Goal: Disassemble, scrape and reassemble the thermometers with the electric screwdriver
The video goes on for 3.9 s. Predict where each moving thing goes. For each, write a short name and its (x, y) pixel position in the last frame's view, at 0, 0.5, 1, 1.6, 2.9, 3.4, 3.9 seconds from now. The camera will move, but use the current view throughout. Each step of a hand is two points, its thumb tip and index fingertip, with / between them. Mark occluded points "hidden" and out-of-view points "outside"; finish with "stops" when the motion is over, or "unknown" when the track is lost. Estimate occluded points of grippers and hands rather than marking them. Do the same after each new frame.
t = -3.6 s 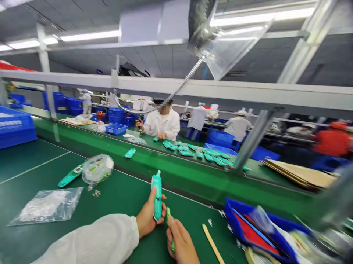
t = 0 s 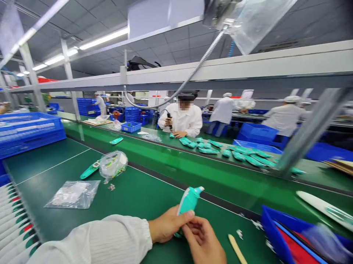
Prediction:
teal and white thermometer: (188, 205) hidden hidden (258, 205) stops

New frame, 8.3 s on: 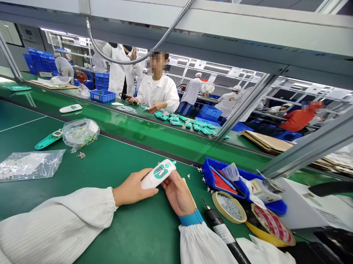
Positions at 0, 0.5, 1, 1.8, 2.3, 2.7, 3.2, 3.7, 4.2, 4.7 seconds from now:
teal thermometer body: (158, 175) (158, 177) (158, 176) (160, 179) (157, 180) (150, 176) (164, 169) (160, 173) (159, 175) (150, 184)
pair of green batteries: hidden hidden hidden hidden hidden hidden (143, 172) (128, 165) (112, 158) (96, 151)
left hand: (157, 190)/(159, 171) (154, 190)/(158, 171) (150, 185)/(156, 171) (150, 188)/(160, 173) (154, 183)/(153, 176) (135, 151)/(137, 155) (145, 174)/(142, 172) (100, 142)/(96, 141) (104, 144)/(98, 140) (142, 180)/(143, 158)
right hand: (174, 169)/(166, 164) (170, 170)/(164, 163) (170, 170)/(166, 163) (170, 170)/(167, 164) (169, 167)/(168, 178) (163, 164)/(167, 173) (179, 163)/(176, 175) (173, 165)/(172, 174) (172, 165)/(171, 175) (166, 171)/(165, 181)

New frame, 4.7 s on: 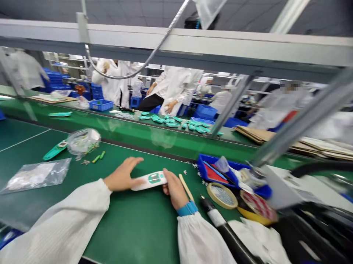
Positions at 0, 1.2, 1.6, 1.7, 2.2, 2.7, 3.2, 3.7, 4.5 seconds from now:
teal thermometer body: (150, 180) (155, 191) (163, 197) (163, 198) (164, 198) (162, 198) (164, 199) (161, 196) (158, 194)
black electric screwdriver: (225, 230) hidden (272, 214) (259, 206) (234, 198) (234, 200) (255, 220) (271, 238) (234, 247)
left hand: (142, 177)/(142, 158) (152, 174)/(165, 186) (161, 179)/(174, 193) (160, 180)/(174, 194) (161, 180)/(175, 195) (160, 179)/(172, 194) (166, 185)/(174, 194) (175, 201)/(172, 194) (169, 200)/(166, 192)

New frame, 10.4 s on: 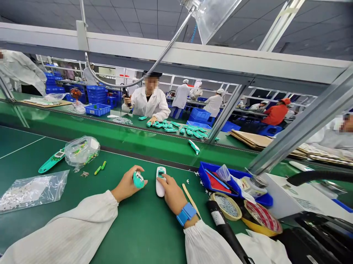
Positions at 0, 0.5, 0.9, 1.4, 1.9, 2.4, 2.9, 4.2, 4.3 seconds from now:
teal thermometer body: (138, 180) (162, 212) (171, 221) (158, 228) (168, 236) stops
scraper with beige handle: (191, 200) (191, 200) (191, 200) (191, 200) (193, 198) (207, 219) (206, 222) (204, 225) (204, 226)
left hand: (147, 180)/(144, 172) (163, 185)/(164, 169) (181, 200)/(185, 203) (176, 216)/(178, 224) (180, 254)/(173, 221) (175, 252)/(177, 226) (175, 229)/(174, 229) stops
right hand: (167, 186)/(156, 178) (156, 211)/(153, 214) (159, 222)/(161, 222) (194, 214)/(191, 219) (194, 206)/(197, 209) (195, 221)/(190, 222) (197, 228)/(192, 227) (188, 231)/(187, 230) (188, 231)/(186, 230)

